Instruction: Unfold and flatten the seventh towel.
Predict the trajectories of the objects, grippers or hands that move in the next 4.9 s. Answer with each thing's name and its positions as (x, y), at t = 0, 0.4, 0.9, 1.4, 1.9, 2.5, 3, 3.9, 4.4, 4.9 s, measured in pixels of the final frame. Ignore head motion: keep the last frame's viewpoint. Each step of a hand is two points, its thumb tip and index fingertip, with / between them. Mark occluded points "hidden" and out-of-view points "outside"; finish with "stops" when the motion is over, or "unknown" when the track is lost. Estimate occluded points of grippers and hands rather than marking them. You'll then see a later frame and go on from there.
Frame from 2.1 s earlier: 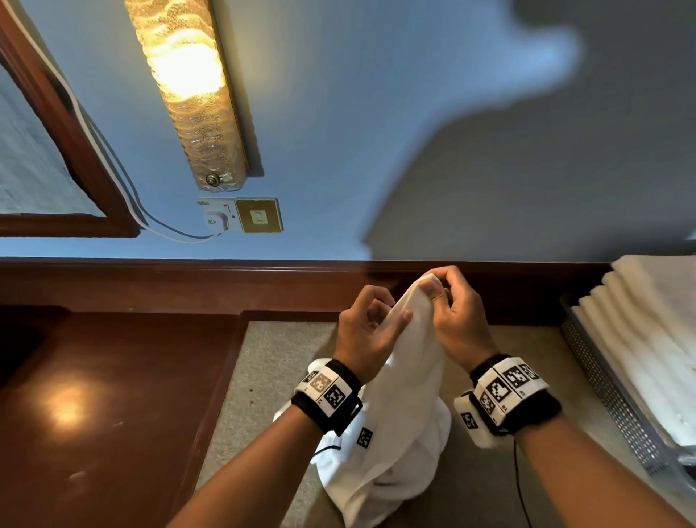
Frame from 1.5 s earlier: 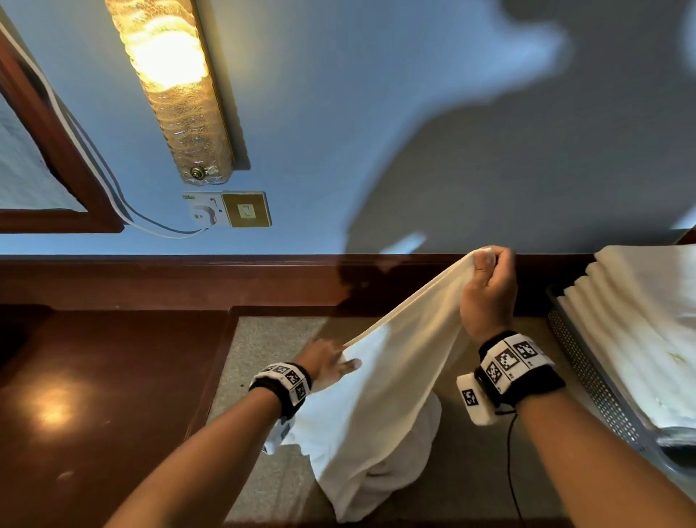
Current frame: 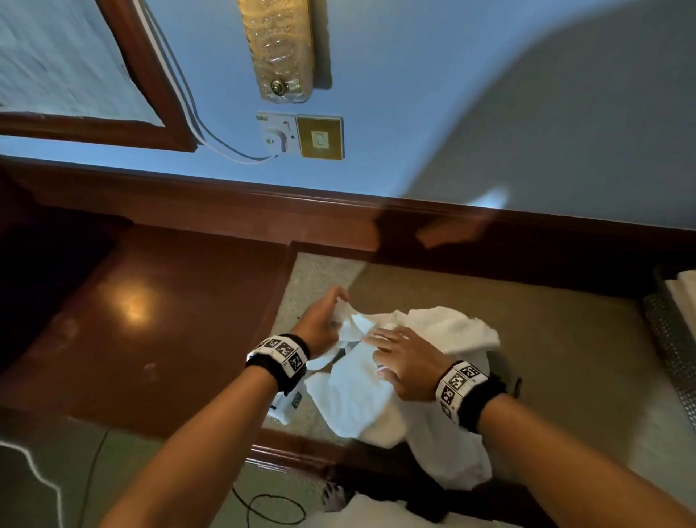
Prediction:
white towel: (402, 386) (398, 382) (388, 376) (404, 354) (380, 371) (395, 374) (395, 376) (393, 379) (385, 394) (380, 383)
left hand: (332, 327)/(350, 303) (296, 356)/(295, 355) (328, 305)/(325, 310) (283, 329)/(285, 332) (311, 305)/(315, 296) (330, 350)/(331, 339) (320, 373)/(313, 364) (340, 339)/(338, 358) (328, 325)/(328, 328) (314, 315)/(315, 301)
right hand: (382, 376)/(385, 372) (401, 363)/(397, 355) (342, 313)/(343, 313) (324, 376)/(332, 366) (347, 326)/(334, 321) (358, 326)/(357, 343) (329, 362)/(342, 377) (387, 320)/(387, 324) (330, 317)/(325, 305) (332, 312)/(333, 309)

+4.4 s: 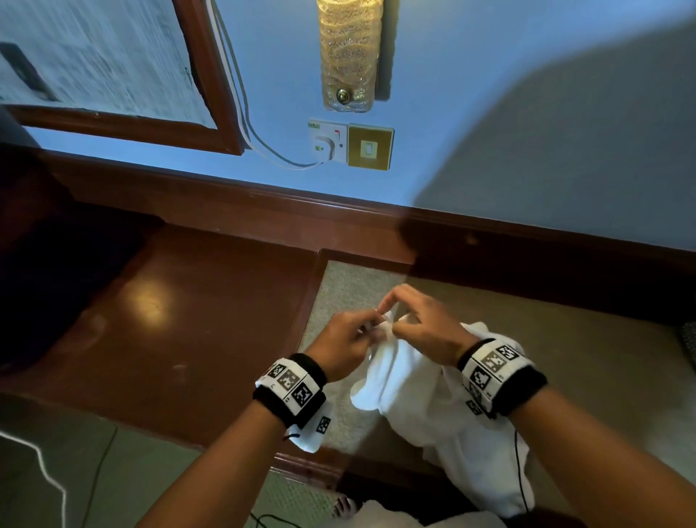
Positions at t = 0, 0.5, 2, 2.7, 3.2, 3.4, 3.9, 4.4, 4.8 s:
white towel: (446, 408) (437, 397) (445, 386) (456, 360) (534, 293) (638, 284) outside (531, 454) (457, 380)
left hand: (380, 334)/(381, 337) (365, 323)/(366, 308) (427, 297)/(425, 302) (341, 252)/(348, 244) (260, 106)/(259, 116) (214, 29)/(224, 27) outside (282, 217)/(277, 217) (324, 244)/(327, 245)
right hand: (390, 325)/(383, 313) (388, 320)/(390, 317) (429, 293)/(431, 277) (575, 242)/(577, 259) outside outside unknown

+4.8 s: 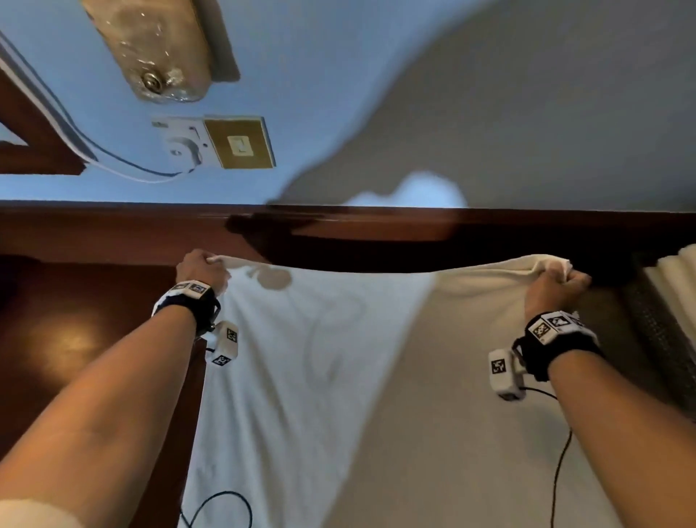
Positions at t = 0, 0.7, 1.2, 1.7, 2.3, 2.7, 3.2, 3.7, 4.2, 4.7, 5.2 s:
white towel: (386, 408) (385, 387) (385, 380) (379, 390) (396, 385) (389, 405) (400, 429) (413, 439) (418, 450) (411, 442) (418, 441)
left hand: (219, 267)/(223, 267) (318, 284)/(318, 283) (334, 285)/(321, 267) (445, 337)/(422, 309) (446, 336)/(425, 306) (446, 333)/(425, 306) (567, 473)/(554, 474) outside outside outside outside/(559, 510)
right hand: (559, 270)/(559, 271) (451, 290)/(442, 281) (438, 283)/(441, 281) (512, 289)/(522, 293) (517, 269)/(524, 285) (558, 433)/(576, 433) outside outside outside outside outside

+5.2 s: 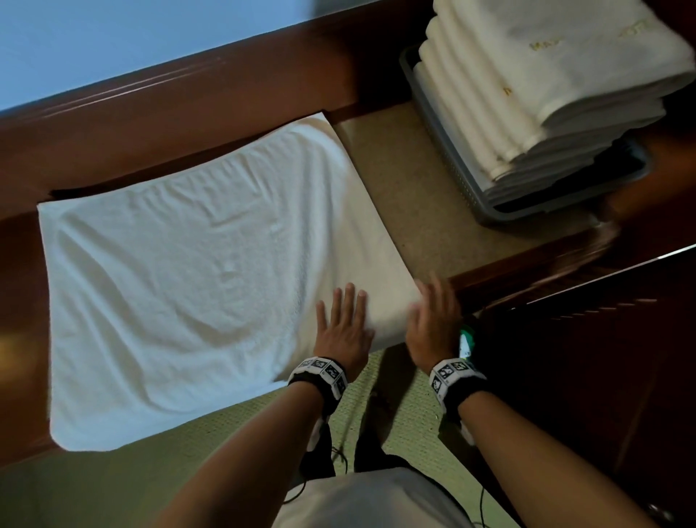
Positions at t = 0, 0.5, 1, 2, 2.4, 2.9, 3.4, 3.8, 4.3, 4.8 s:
white towel: (220, 283) (226, 276) (218, 282) (151, 306) (148, 310) (150, 307) (185, 287) (196, 276) (192, 271) (191, 272)
left hand: (371, 328)/(360, 292) (243, 342)/(236, 323) (71, 425)/(41, 446) (95, 455)/(90, 445) (74, 456)/(77, 464) (58, 424)/(47, 405) (125, 366)/(116, 330) (119, 315)/(110, 281) (107, 269)/(94, 235) (89, 225)/(75, 202)
right hand: (413, 306)/(420, 280) (326, 317)/(334, 284) (151, 398)/(158, 362) (96, 418)/(92, 381) (95, 420)/(89, 382) (119, 391)/(128, 355) (149, 335)/(158, 303) (137, 280)/(145, 249) stops

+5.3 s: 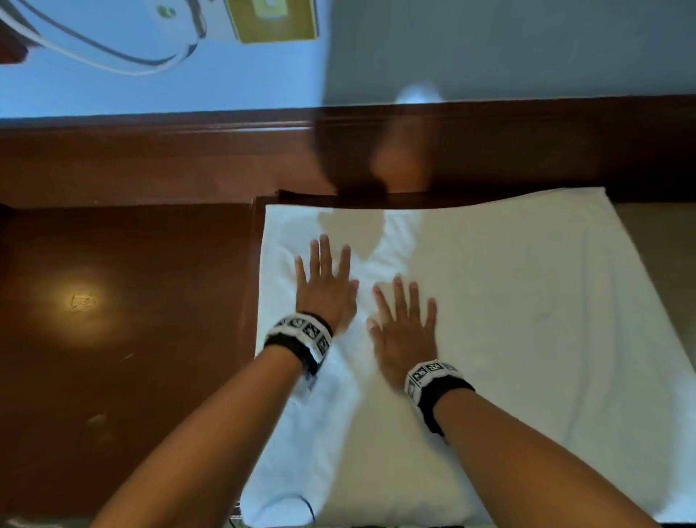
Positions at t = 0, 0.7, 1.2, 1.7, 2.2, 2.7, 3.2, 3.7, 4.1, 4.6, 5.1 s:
white towel: (457, 354) (455, 347) (461, 348) (462, 355) (478, 359) (476, 360) (499, 367) (491, 378) (483, 380) (470, 349) (476, 360)
left hand: (355, 277)/(343, 243) (471, 284)/(446, 252) (470, 284)/(445, 252) (473, 282)/(444, 252) (537, 401)/(506, 359) (542, 406)/(514, 363) (379, 444)/(357, 400) (328, 446)/(309, 401) (365, 491)/(370, 512) (406, 514)/(415, 510) (407, 520)/(410, 514)
right hand: (373, 321)/(378, 286) (558, 222)/(564, 196) (612, 227)/(625, 235) (655, 299)/(672, 313) (666, 353)/(691, 335) (640, 406)/(653, 371) (469, 440)/(479, 391) (462, 435)/(476, 387) (514, 498)/(505, 486) (536, 520)/(528, 517) (548, 519)/(541, 502)

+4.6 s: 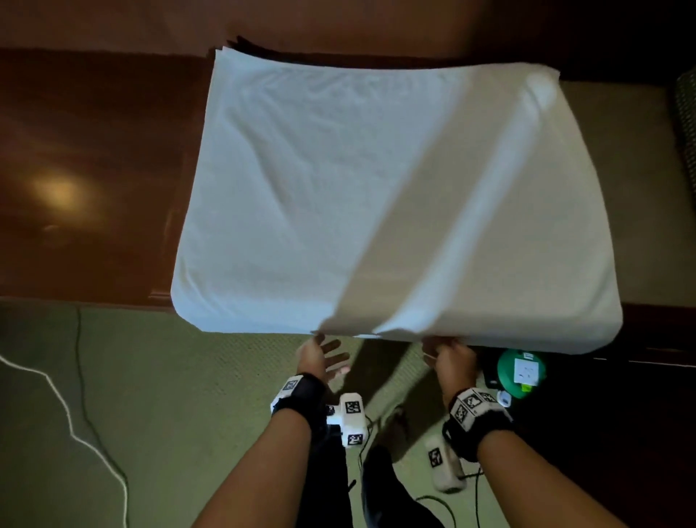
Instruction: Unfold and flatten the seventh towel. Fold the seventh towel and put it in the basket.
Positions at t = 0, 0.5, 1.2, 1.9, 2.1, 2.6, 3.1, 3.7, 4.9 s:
white towel: (397, 201) (401, 211) (418, 208) (392, 155) (390, 159) (387, 165) (382, 164) (389, 161) (391, 145)
left hand: (324, 336)/(334, 338) (322, 337)/(328, 338) (262, 248)/(287, 254) (279, 75)/(303, 95) (289, 73)/(312, 94) (304, 58)/(319, 78) (469, 129)/(437, 98) stops
right hand: (432, 345)/(425, 341) (442, 343)/(443, 338) (562, 230)/(526, 250) (518, 63)/(491, 99) (503, 57)/(484, 98) (481, 66)/(481, 77) (538, 90)/(550, 68) (553, 66)/(567, 59) (505, 132)/(504, 104)

